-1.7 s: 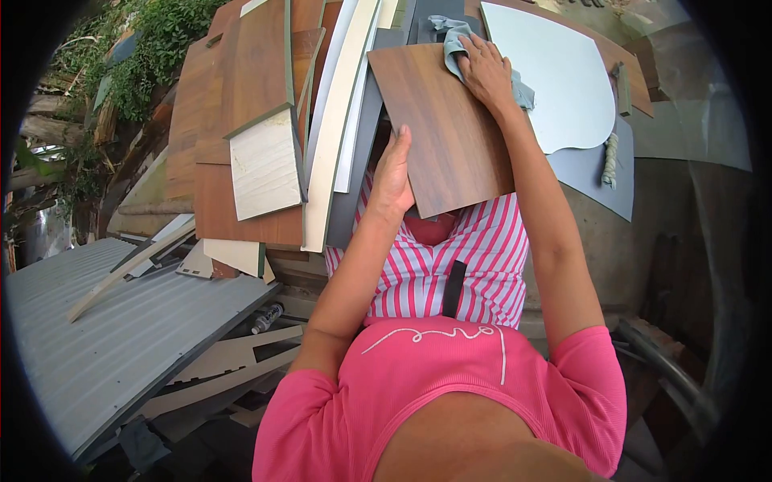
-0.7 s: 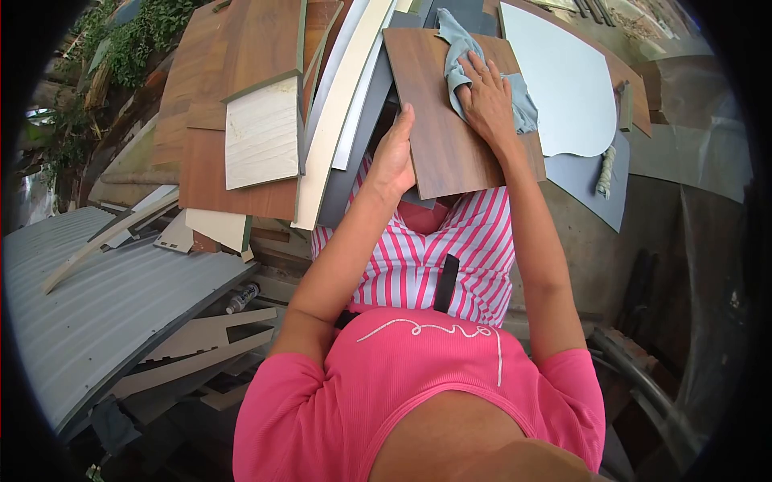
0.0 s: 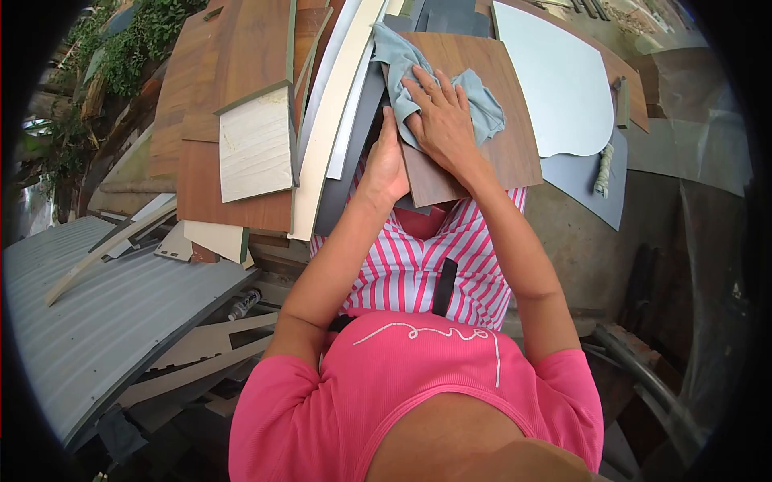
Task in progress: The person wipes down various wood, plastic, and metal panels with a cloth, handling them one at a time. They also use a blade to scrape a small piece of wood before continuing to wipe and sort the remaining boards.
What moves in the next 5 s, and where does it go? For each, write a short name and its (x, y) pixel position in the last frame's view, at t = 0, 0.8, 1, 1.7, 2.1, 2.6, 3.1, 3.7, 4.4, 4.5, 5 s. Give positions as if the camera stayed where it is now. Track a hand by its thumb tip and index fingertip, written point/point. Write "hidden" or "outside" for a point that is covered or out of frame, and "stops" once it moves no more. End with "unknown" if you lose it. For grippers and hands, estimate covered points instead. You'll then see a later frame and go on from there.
light blue cloth: (437, 87) (469, 118) (444, 97) (515, 80) (453, 100) (446, 48) (523, 61) (552, 153) (575, 179) (605, 187) (464, 196)
square brown wood-grain panel: (464, 118) (456, 112) (460, 114) (453, 113) (464, 118) (464, 119) (464, 116) (462, 74) (522, 76) (549, 72) (407, 115)
left hand: (388, 106)/(422, 102) (392, 109)/(424, 107) (386, 105)/(420, 104) (416, 117)/(425, 112) (389, 107)/(421, 104) (420, 115)/(424, 111) (416, 116)/(420, 110) (391, 74)/(402, 62) (405, 68)/(420, 68) (405, 60)/(414, 59) (367, 65)/(382, 62)
right hand: (413, 113)/(410, 80) (452, 135)/(459, 103) (424, 121)/(423, 86) (494, 74)/(500, 53) (433, 128)/(433, 93) (423, 58)/(420, 31) (508, 61)/(512, 42) (563, 131)/(549, 118) (592, 154)/(582, 137) (606, 168)/(601, 150) (448, 219)/(442, 192)

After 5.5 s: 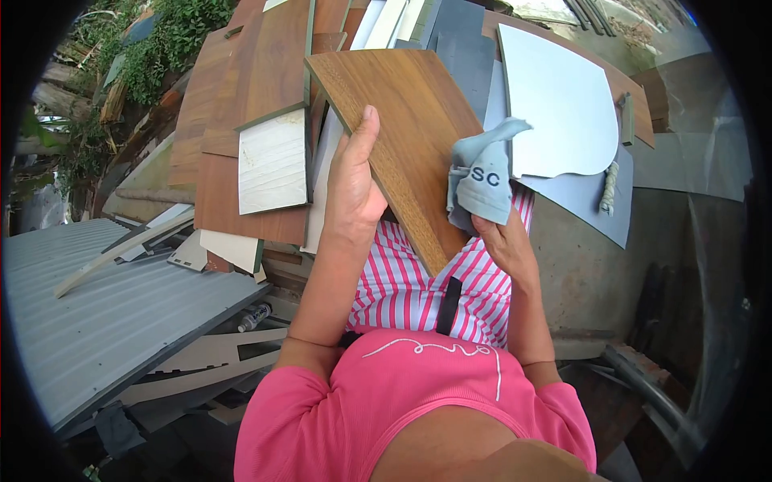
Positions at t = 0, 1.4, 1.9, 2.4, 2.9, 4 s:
light blue cloth: (480, 175) hidden (550, 244) (507, 261) (540, 187) (546, 217)
square brown wood-grain panel: (408, 145) (457, 124) (489, 135) (510, 140) (581, 123) (586, 105)
left hand: (370, 110)/(384, 95) (388, 76)/(408, 67) (425, 83)/(443, 76) (472, 79)/(486, 86) (437, 143)/(452, 140) (543, 399)/(555, 390)
right hand: (477, 203)/(478, 174) (589, 197)/(559, 167) (578, 214)/(565, 196) (555, 212)/(536, 206) (599, 159)/(582, 152) (590, 195)/(575, 182)

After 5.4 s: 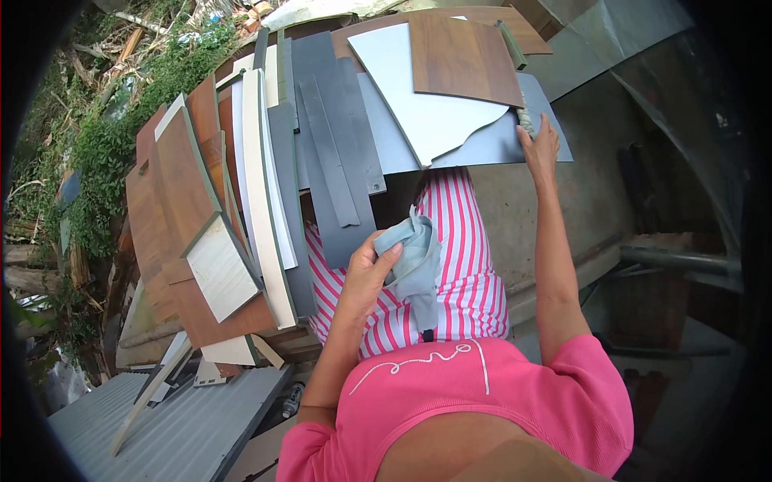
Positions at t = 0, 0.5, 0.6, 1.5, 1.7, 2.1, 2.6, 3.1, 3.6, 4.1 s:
light blue cloth: (413, 255) (399, 260) (400, 256) (417, 205) (411, 204) (373, 157) (375, 178) (368, 262) (395, 272) (485, 233)
narrow dark grey strip: (328, 151) (328, 151) (328, 151) (310, 148) (333, 145) (382, 185) (376, 189) (311, 146) (356, 135) (485, 119)
small pale twisted roll: (525, 120) (535, 105) (534, 105) (535, 115) stops
left hand: (398, 243)/(402, 233) (380, 246)/(383, 236) (382, 244)/(385, 233) (350, 175)/(317, 159) (344, 180)/(315, 161) (380, 233)/(363, 205) (378, 238)/(378, 219) (324, 199)/(318, 188) (360, 180)/(363, 166) (425, 201)/(424, 185)
right hand: (525, 126)/(543, 112) (539, 130)/(545, 113) (535, 128)/(544, 113) (422, 179)/(422, 165) (427, 184)/(432, 162) (385, 150)/(379, 136) (389, 150)/(376, 145) (365, 246)/(357, 225) (385, 248)/(375, 237) (490, 203)/(483, 195)

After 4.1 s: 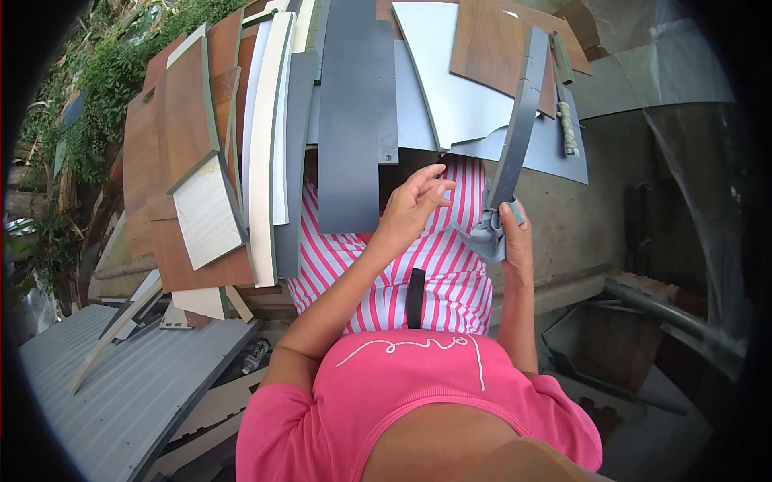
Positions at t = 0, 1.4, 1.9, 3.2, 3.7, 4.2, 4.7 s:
light blue cloth: (491, 233) (432, 183) (361, 198) (291, 41) (298, 92) outside (387, 169)
narrow dark grey strip: (520, 118) (555, 130) stops
wide dark grey plank: (350, 114) (334, 125) (348, 105) (285, 174) (277, 174) (298, 152) (310, 173)
left hand: (442, 185)/(442, 168) (350, 184)/(336, 163) (342, 208)/(346, 197) (276, 288)/(240, 253) (268, 280)/(237, 244) (295, 294)/(263, 254) (310, 297)/(312, 262)
right hand: (504, 203)/(498, 193) (430, 171)/(428, 158) (348, 223)/(334, 194) (299, 32)/(296, 23) (301, 83)/(295, 76) outside (375, 105)/(364, 120)

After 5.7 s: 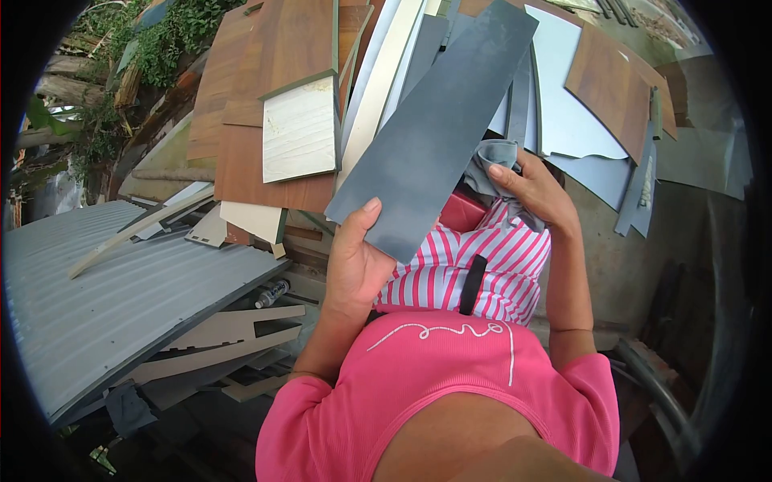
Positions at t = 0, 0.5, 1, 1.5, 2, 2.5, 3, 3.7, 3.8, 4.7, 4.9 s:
light blue cloth: (495, 169) (417, 141) (524, 1) (362, 111) (536, 37) (514, 97) (512, 176) (524, 167) (523, 168) (535, 168) (535, 187)
wide dark grey plank: (437, 133) (445, 101) (435, 115) (448, 78) (450, 114) (418, 83) (491, 65) (510, 70) stops
grey strip with a hole: (519, 102) (519, 102) (519, 102) (519, 102) (519, 102) (522, 68) (504, 61) (481, 53) stops
left hand: (372, 198)/(389, 173) (324, 190)/(372, 164) (373, 208)/(378, 183) (372, 213)/(355, 169) (390, 225)/(390, 206) (342, 187)/(346, 159) (476, 129)/(484, 119) (503, 172)/(509, 176) (501, 171)/(509, 178) (475, 121)/(493, 130) (481, 124)/(470, 124)
right hand: (491, 165)/(487, 157) (403, 174)/(383, 149) (521, 5)/(529, 4) (380, 134)/(348, 112) (550, 18)/(546, 20) (508, 92)/(526, 93) (519, 146)/(516, 153) (528, 163)/(527, 155) (527, 164)/(526, 156) (541, 164)/(541, 160) (556, 173)/(539, 175)

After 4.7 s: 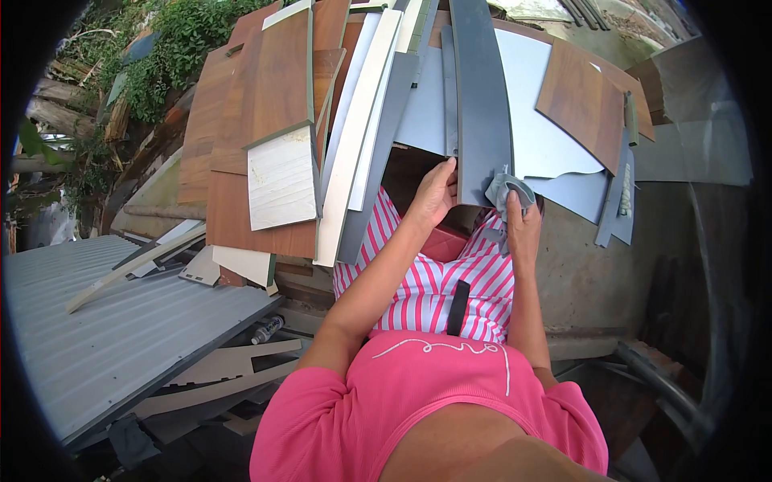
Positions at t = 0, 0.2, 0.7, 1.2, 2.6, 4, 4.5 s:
light blue cloth: (508, 196) (510, 214) (507, 222) (506, 223) (496, 220) (313, 111) (390, 116)
thick brown board with green edge: (280, 77) (280, 77) (280, 77) (280, 77) hidden (274, 77) (316, 76)
left hand: (448, 156)/(466, 162) (453, 159)/(444, 160) (449, 156)/(463, 125) (455, 139)/(452, 114) (467, 149)/(458, 124) (268, 124)/(236, 124) (298, 133)/(261, 127)
right hand: (513, 192)/(514, 187) (529, 198)/(513, 202) (529, 201)/(508, 212) (528, 201)/(506, 211) (517, 201)/(499, 207) (293, 111)/(316, 78) (373, 102)/(372, 86)

